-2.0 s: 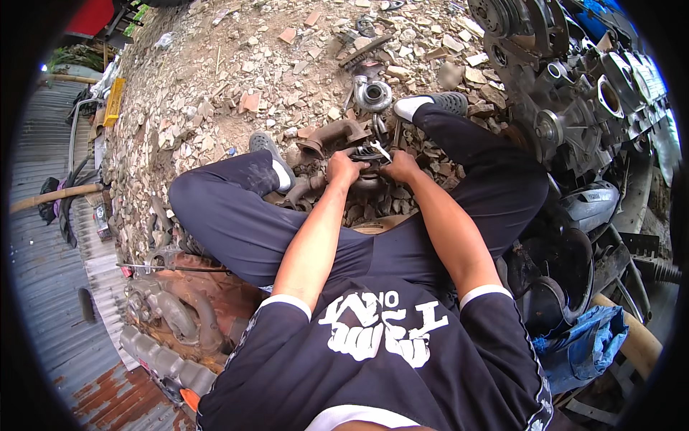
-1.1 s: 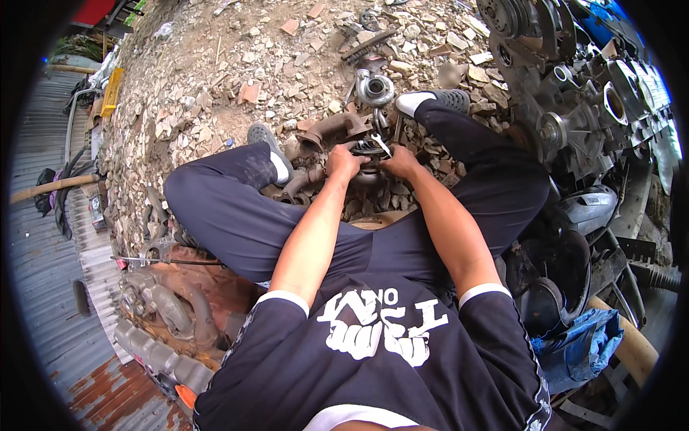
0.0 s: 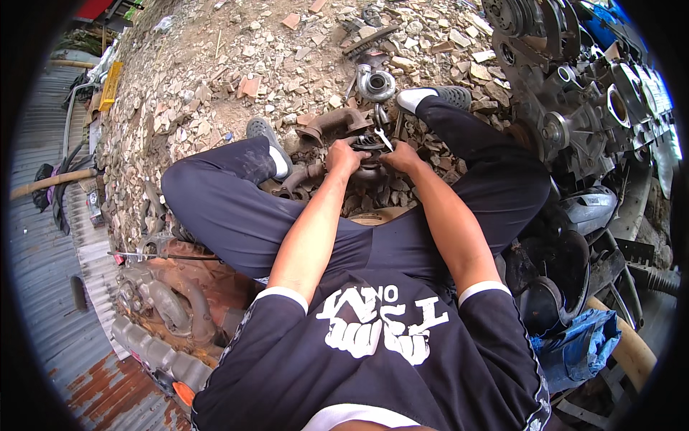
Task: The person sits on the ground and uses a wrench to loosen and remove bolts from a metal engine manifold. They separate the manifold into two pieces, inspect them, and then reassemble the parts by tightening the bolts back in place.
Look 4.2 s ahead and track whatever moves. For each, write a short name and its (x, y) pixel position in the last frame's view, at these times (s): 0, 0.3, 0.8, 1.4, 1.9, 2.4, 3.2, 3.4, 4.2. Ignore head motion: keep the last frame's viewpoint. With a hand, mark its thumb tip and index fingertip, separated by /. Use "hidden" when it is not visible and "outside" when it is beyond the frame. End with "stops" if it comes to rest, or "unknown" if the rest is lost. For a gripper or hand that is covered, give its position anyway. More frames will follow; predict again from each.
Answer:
silver open-ended wrench: (385, 141) (385, 142) (385, 142) (385, 142) (385, 142) (385, 142) (394, 138) (401, 145) (390, 162)
right hand: (379, 161)/(388, 149) (378, 162)/(387, 151) (377, 161)/(387, 149) (379, 160)/(386, 151) (380, 161)/(386, 152) (380, 160)/(387, 151) (389, 150)/(400, 149) (408, 152)/(408, 147) (398, 165)/(403, 169)

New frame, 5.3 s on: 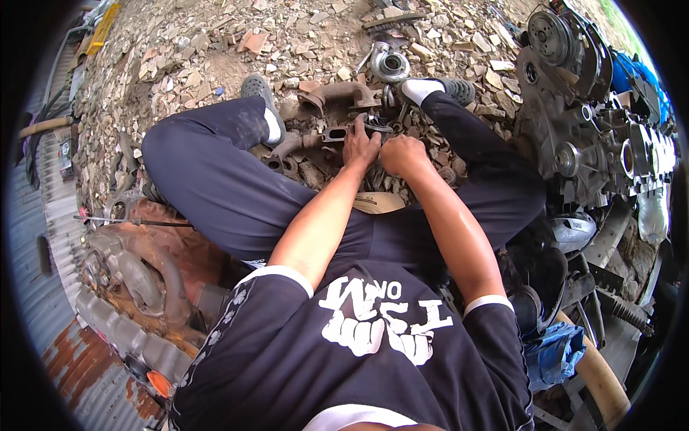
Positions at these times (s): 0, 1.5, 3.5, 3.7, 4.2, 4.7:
silver open-ended wrench: hidden (405, 148) (400, 148) (399, 151) (384, 154) (396, 149)
right hand: (392, 157)/(392, 153) (415, 151)/(415, 150) (406, 152)/(412, 151) (403, 150)/(409, 156) (393, 162)/(398, 160) (406, 155)/(402, 147)

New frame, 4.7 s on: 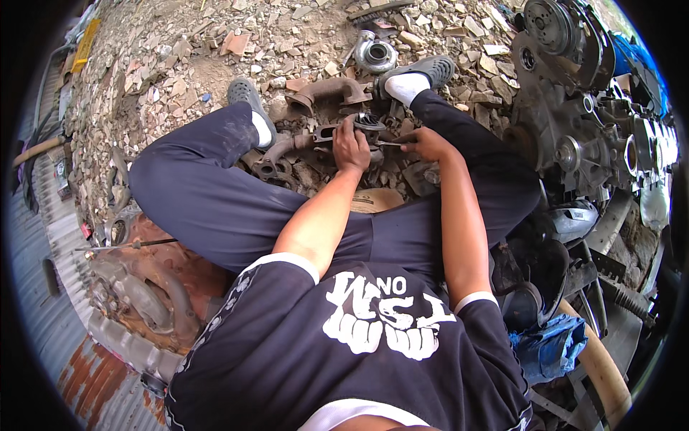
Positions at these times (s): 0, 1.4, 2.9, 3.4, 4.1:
silver open-ended wrench: (392, 143) (363, 129) (372, 129) (367, 103) (350, 111)
left hand: (358, 131)/(354, 115) (356, 127)/(352, 108) (359, 143)/(353, 135) (345, 134)/(339, 138) (341, 150)/(345, 151)
right hand: (402, 149)/(398, 141) (373, 150)/(377, 134) (379, 147)/(385, 135) (366, 119)/(380, 110) (350, 125)/(361, 115)

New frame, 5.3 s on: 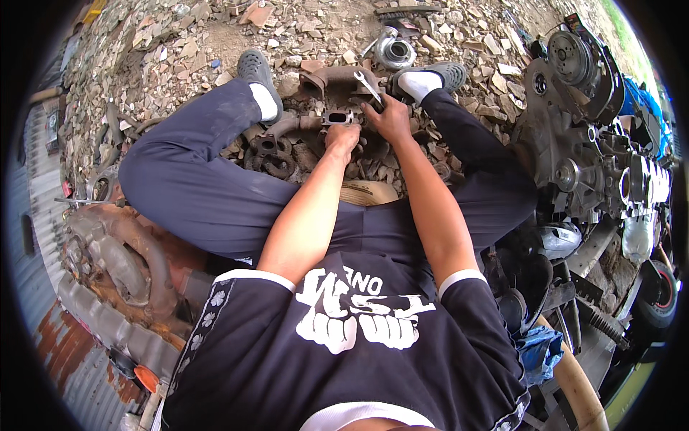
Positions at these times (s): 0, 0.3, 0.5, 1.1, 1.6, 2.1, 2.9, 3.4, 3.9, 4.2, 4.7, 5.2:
silver open-ended wrench: (370, 89) (369, 89) (368, 87) (377, 89) (387, 88) (387, 89) (389, 91) (390, 90) (390, 90) (390, 91) (405, 100) (400, 104)
left hand: (359, 127)/(357, 133) (357, 126)/(359, 130) (357, 127)/(357, 129) (364, 133)/(356, 119) (352, 122)/(351, 119) (356, 122)/(349, 118) (351, 132)/(349, 122) (357, 120)/(355, 110) (358, 123)/(353, 115) (359, 121)/(350, 113) (357, 121)/(351, 111) (352, 119)/(344, 110)

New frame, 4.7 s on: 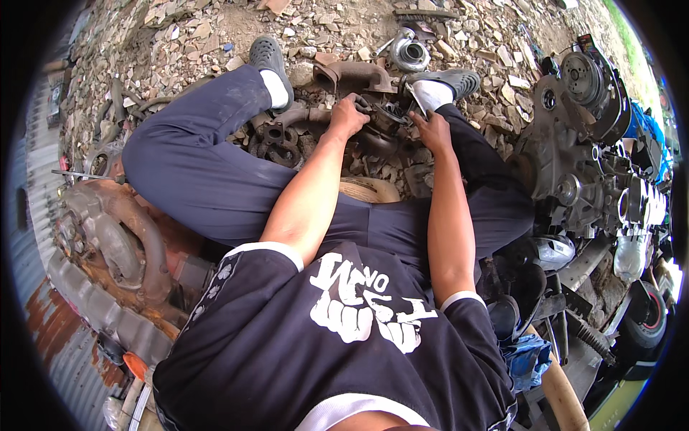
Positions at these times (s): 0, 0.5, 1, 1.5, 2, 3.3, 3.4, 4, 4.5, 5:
silver open-ended wrench: (418, 102) (412, 106) (412, 104) (415, 104) (426, 106) (406, 139) (404, 138) (399, 138) (401, 142) (396, 144)
left hand: (368, 118)/(363, 107) (363, 115)/(356, 106) (359, 111)/(363, 107) (356, 116)/(355, 111) (351, 105)/(350, 101) (404, 113)/(390, 102) stops
right hand: (408, 112)/(423, 115) (404, 115)/(416, 122) (402, 114)/(415, 122) (401, 109)/(412, 115) (426, 112)/(429, 127) (410, 144)/(414, 154) (411, 146)/(413, 152) (403, 143)/(408, 146) (409, 152)/(413, 156) (397, 152)/(404, 161)

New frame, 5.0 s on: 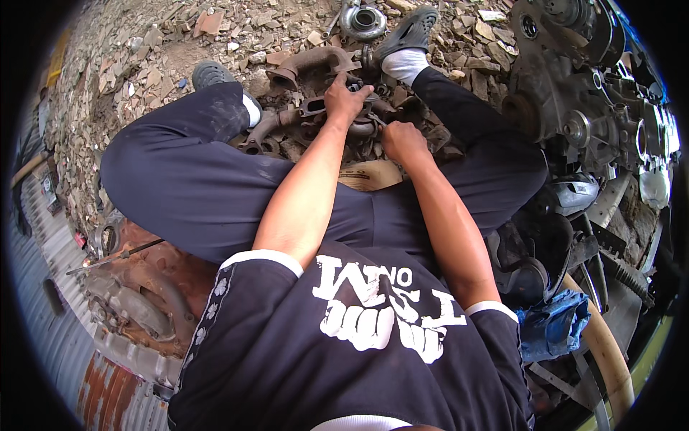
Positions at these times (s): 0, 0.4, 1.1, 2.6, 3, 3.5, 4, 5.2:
left hand: (372, 88)/(354, 79) (373, 88)/(355, 80) (377, 92)/(358, 84) (347, 86)/(344, 91) (342, 86)/(338, 89) (334, 92)/(332, 93) (333, 98)/(330, 95) (336, 98)/(329, 93)
right hand: (381, 129)/(392, 135) (378, 125)/(375, 128) (382, 127)/(377, 126) (388, 122)/(392, 119) (385, 116)/(390, 113) (381, 113)/(387, 111) (378, 114)/(379, 109) (382, 111)/(389, 118)

